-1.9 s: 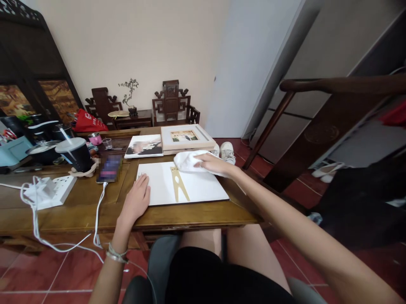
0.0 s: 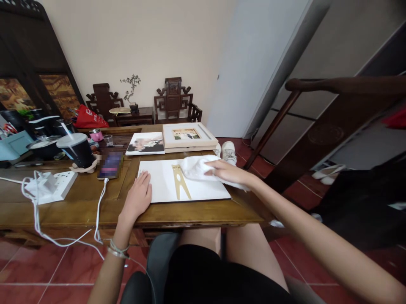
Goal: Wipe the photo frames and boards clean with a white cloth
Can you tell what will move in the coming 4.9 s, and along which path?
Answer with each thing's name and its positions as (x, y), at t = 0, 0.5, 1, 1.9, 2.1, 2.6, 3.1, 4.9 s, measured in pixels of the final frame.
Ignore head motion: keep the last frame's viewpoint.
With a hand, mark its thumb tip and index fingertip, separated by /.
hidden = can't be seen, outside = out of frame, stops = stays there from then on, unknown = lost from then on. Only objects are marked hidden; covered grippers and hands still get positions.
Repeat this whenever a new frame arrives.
white cloth: (200, 168) (207, 179) (197, 164) (201, 170) (186, 160) (189, 192) (178, 164) (155, 160)
right hand: (207, 173)/(202, 173) (214, 188)/(210, 191) (205, 168)/(198, 168) (206, 171)/(201, 171) (185, 161)/(180, 163) (196, 211)/(189, 216) (165, 177)/(160, 173) (145, 162)/(145, 159)

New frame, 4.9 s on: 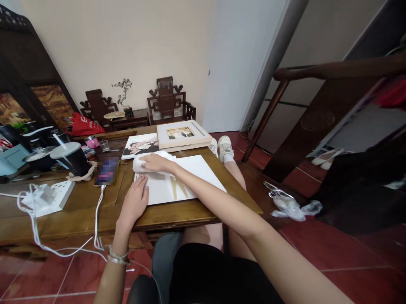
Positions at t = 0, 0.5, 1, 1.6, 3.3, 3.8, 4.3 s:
white cloth: (149, 162) (196, 164) (202, 174) (211, 188) (229, 187) (225, 145) (209, 181)
dark wedding photo board with white back and gold stand: (179, 179) (179, 179) (179, 179) (179, 179) (178, 170) (149, 198) (137, 197)
left hand: (148, 186)/(149, 178) (148, 187)/(150, 179) (148, 187)/(149, 179) (148, 187)/(150, 179) (145, 219)/(151, 204) (128, 233)/(129, 235) (129, 222)/(128, 223)
right hand: (140, 165)/(140, 162) (202, 172)/(198, 175) unknown

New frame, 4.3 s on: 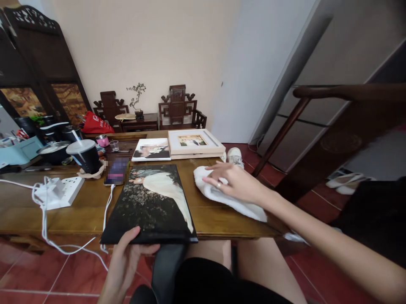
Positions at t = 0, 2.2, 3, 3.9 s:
dark wedding photo board with white back and gold stand: (151, 201) (148, 160) (153, 157) (152, 155)
left hand: (143, 227)/(141, 228) (146, 151)/(148, 153) (151, 153)/(150, 152) (178, 143)/(169, 144)
right hand: (205, 181)/(213, 189) (160, 155)/(158, 154) (193, 142)/(192, 139) (215, 142)/(218, 143)

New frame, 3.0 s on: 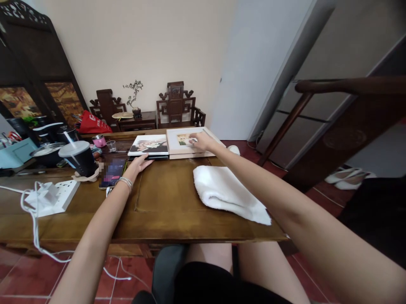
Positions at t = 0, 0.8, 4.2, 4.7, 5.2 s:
white cloth: (225, 193) (225, 193) (256, 165) (282, 166) (229, 171)
light wooden frame with golden-toned wedding photo: (192, 140) (197, 134) hidden (198, 189) (192, 188)
left hand: (148, 153)/(146, 152) (175, 142)/(166, 144) unknown
right hand: (191, 141)/(189, 138) (213, 141)/(217, 142) (274, 161)/(274, 169) (284, 160)/(289, 159) (263, 186)/(239, 181)

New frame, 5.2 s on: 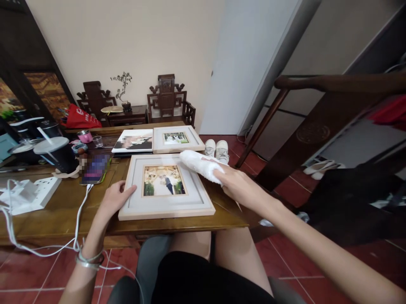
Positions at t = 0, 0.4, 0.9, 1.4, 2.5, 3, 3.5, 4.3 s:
white cloth: (203, 166) (188, 146) (153, 157) (190, 154) (203, 182) (165, 191) (188, 164) (193, 160)
right hand: (230, 179)/(210, 175) (208, 161)/(190, 156) (153, 166)/(140, 163) (193, 161)/(183, 164) (211, 195)/(192, 197) (168, 214)/(154, 214) (195, 175)/(183, 174) (198, 172)/(186, 173)

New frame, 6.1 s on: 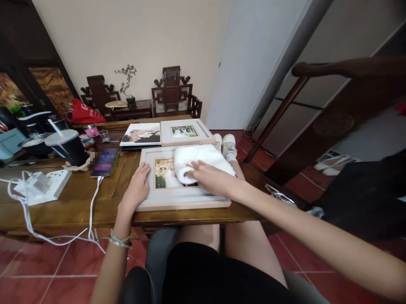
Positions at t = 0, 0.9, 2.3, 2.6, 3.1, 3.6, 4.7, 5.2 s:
white cloth: (198, 163) (193, 163) (181, 154) (179, 163) (178, 167) (174, 179) (215, 185) (209, 151)
left hand: (145, 179)/(154, 167) (148, 177)/(153, 167) (149, 177)/(153, 168) (148, 176)/(152, 167) (150, 173)/(152, 165) (145, 166)/(148, 156) (149, 176)/(154, 168) (145, 179)/(152, 169)
right hand: (202, 177)/(186, 179) (197, 177)/(176, 177) (178, 170)/(161, 165) (174, 177)/(159, 176) (178, 183)/(159, 181) (167, 196)/(155, 197) (223, 207)/(197, 207) (211, 163)/(195, 163)

